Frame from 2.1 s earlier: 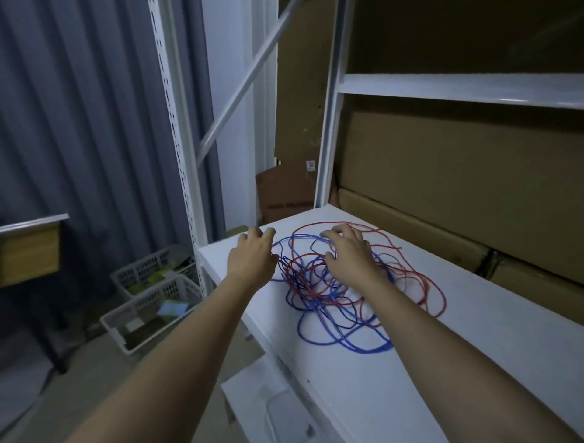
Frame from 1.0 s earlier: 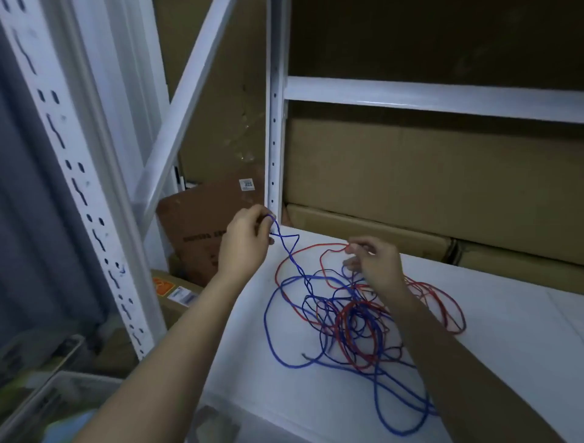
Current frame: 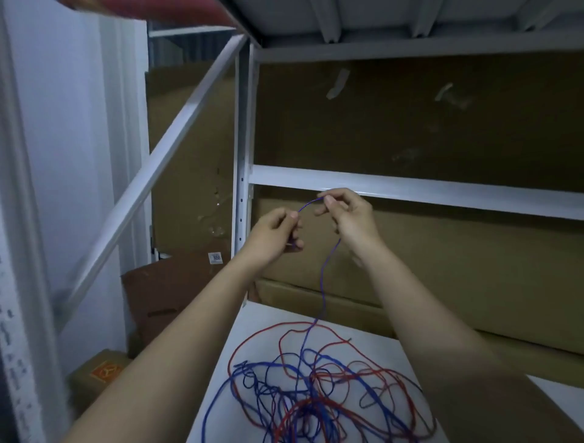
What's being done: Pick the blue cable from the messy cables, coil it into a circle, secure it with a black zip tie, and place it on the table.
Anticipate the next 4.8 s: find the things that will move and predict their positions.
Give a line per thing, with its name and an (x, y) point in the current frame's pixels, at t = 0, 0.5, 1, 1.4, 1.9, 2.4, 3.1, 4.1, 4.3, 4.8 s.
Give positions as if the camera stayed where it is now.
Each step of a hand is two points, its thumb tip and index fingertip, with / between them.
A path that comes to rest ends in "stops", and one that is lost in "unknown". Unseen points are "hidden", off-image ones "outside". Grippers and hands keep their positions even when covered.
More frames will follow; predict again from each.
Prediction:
thin blue cable: (322, 288) (304, 307) (324, 272) (276, 244) (266, 295) (277, 275) (261, 321) (285, 319) (298, 291) (311, 268)
left hand: (294, 212)/(299, 227) (264, 199)/(269, 217) (264, 201)/(278, 197) (252, 203)/(273, 212) (265, 249)/(281, 248) (274, 267)/(288, 293) (264, 287)/(272, 288) (250, 271)/(257, 285) (257, 262)/(267, 274) (284, 240)/(291, 253)
right hand: (327, 198)/(319, 198) (306, 250)/(293, 260) (318, 155)/(305, 161) (286, 246)/(283, 244) (283, 299)/(274, 297) (287, 263)/(287, 267) (262, 325)/(257, 340) (282, 343)/(277, 355) (289, 297)/(289, 311) (311, 237)/(313, 247)

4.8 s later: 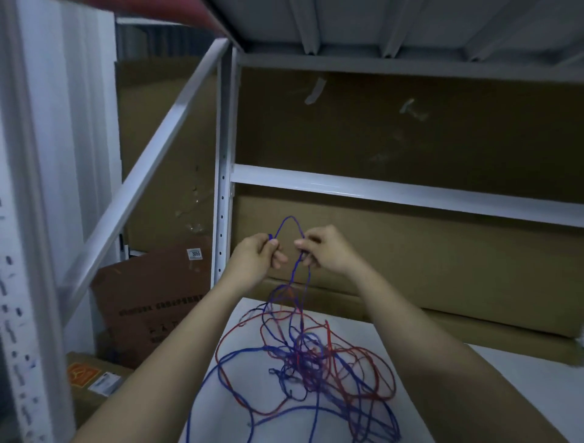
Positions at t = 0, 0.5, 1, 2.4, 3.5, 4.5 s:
thin blue cable: (297, 263) (284, 251) (282, 259) (267, 258) (248, 305) (275, 313)
left hand: (273, 239)/(280, 251) (278, 253)/(282, 267) (262, 258)/(261, 273) (272, 246)/(282, 240) (240, 280)/(256, 274) (258, 302)/(252, 319)
right hand: (297, 236)/(300, 245) (290, 222)/(290, 234) (318, 225)/(316, 240) (275, 294)/(276, 299) (253, 335)/(243, 355) (296, 307)/(286, 315)

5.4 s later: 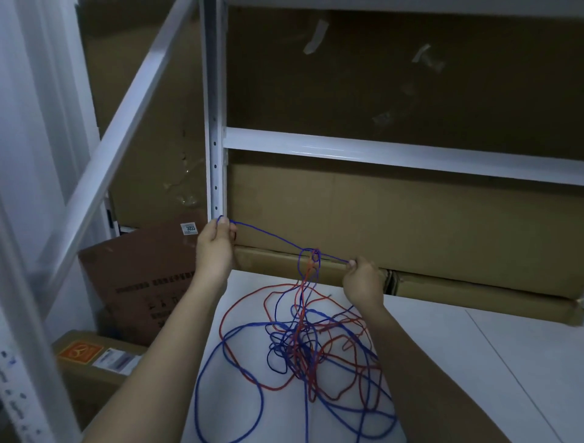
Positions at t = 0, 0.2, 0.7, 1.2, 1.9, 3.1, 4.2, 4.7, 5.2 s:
thin blue cable: (292, 245) (293, 252) (289, 232) (279, 238) (254, 243) (279, 246) (309, 205) (298, 223) (291, 238)
left hand: (222, 216)/(235, 231) (235, 212)/(247, 225) (265, 209)/(273, 223) (277, 234)/(290, 248) (257, 244)/(267, 249) (275, 240)/(263, 255) (299, 206)/(293, 219) (284, 219)/(280, 234) (271, 224)/(265, 241)
right hand: (355, 260)/(352, 270) (346, 261)/(343, 269) (279, 250)/(273, 257) (304, 201)/(297, 207) (264, 292)/(257, 278) (311, 248)/(306, 248) (319, 195)/(321, 197) (324, 229)/(313, 220) (320, 260)/(305, 263)

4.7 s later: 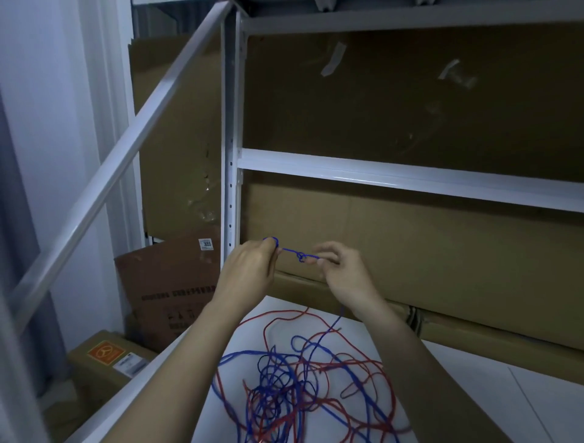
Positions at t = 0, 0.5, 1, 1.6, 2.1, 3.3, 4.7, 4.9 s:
thin blue cable: (292, 251) (286, 267) (274, 260) (253, 237) (247, 282) (249, 315) (264, 174) (277, 196)
left hand: (276, 246)/(268, 262) (262, 251)/(255, 268) (258, 242)/(250, 257) (233, 219)/(226, 238) (238, 283)/(231, 308) (246, 312)/(235, 325) (262, 173)/(269, 191) (266, 194)/(270, 211)
right hand: (321, 260)/(311, 248) (318, 293)/(302, 295) (271, 274)/(265, 273) (272, 265)/(281, 283) (295, 245)/(291, 240) (266, 327)/(257, 316) (313, 132)/(307, 150) (320, 167)/(317, 184)

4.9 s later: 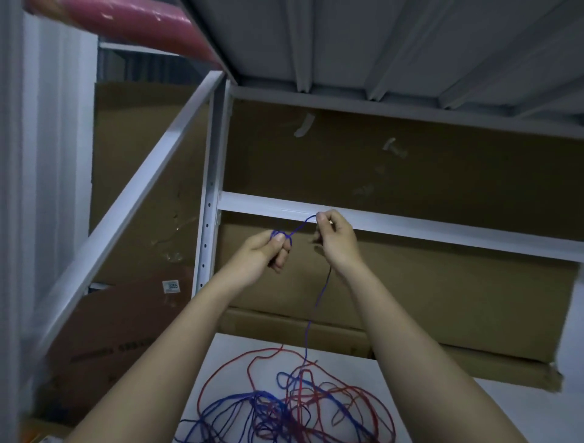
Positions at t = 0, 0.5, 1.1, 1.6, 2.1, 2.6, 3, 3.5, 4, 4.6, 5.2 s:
thin blue cable: (287, 236) (246, 271) (268, 328) (232, 302) (243, 282) (268, 258) (268, 252) (260, 214) (264, 298) (246, 345) (225, 349)
left hand: (281, 234)/(288, 249) (245, 253)/(260, 255) (270, 322)/(268, 346) (216, 290)/(227, 303) (224, 265)/(239, 279) (244, 266)/(255, 283) (236, 251)/(249, 267) (232, 216)/(246, 231) (243, 289)/(250, 309) (241, 340)/(253, 358) (222, 341)/(240, 339)
right hand: (317, 213)/(316, 226) (253, 302)/(247, 317) (288, 321)/(278, 318) (279, 357)/(280, 365) (252, 377)/(253, 381) (332, 232)/(332, 231) (316, 251)/(314, 255) (308, 203)/(298, 206) (289, 330)/(284, 316) (290, 327)/(282, 325) (238, 391)/(233, 386)

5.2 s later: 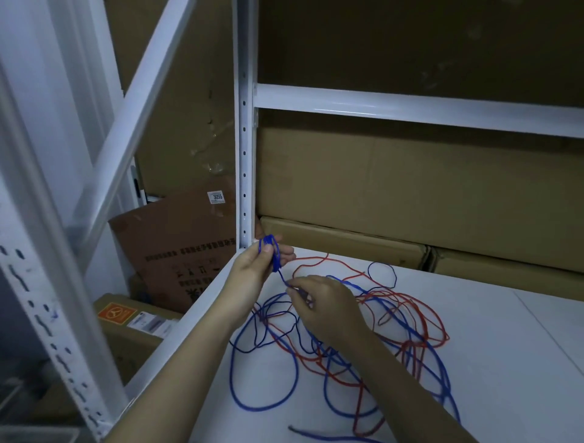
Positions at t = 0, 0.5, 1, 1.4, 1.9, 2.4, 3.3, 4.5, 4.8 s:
thin blue cable: (273, 250) (297, 279) (281, 260) (274, 243) (295, 287) (265, 245) (302, 276) (305, 286) (305, 291)
left hand: (270, 243)/(288, 242) (302, 279)/(322, 275) (286, 256)/(306, 260) (273, 237)/(293, 234) (300, 277)/(315, 293) (263, 235)/(286, 236) (303, 265)/(323, 283) (308, 283)/(318, 295) (317, 278)/(324, 298)
right hand: (288, 289)/(283, 284) (310, 265)/(308, 266) (315, 256)/(305, 249) (284, 294)/(278, 287) (310, 267)/(312, 270) (298, 275)/(284, 275) (324, 256)/(318, 263) (306, 299)/(307, 310) (318, 272)/(311, 278)

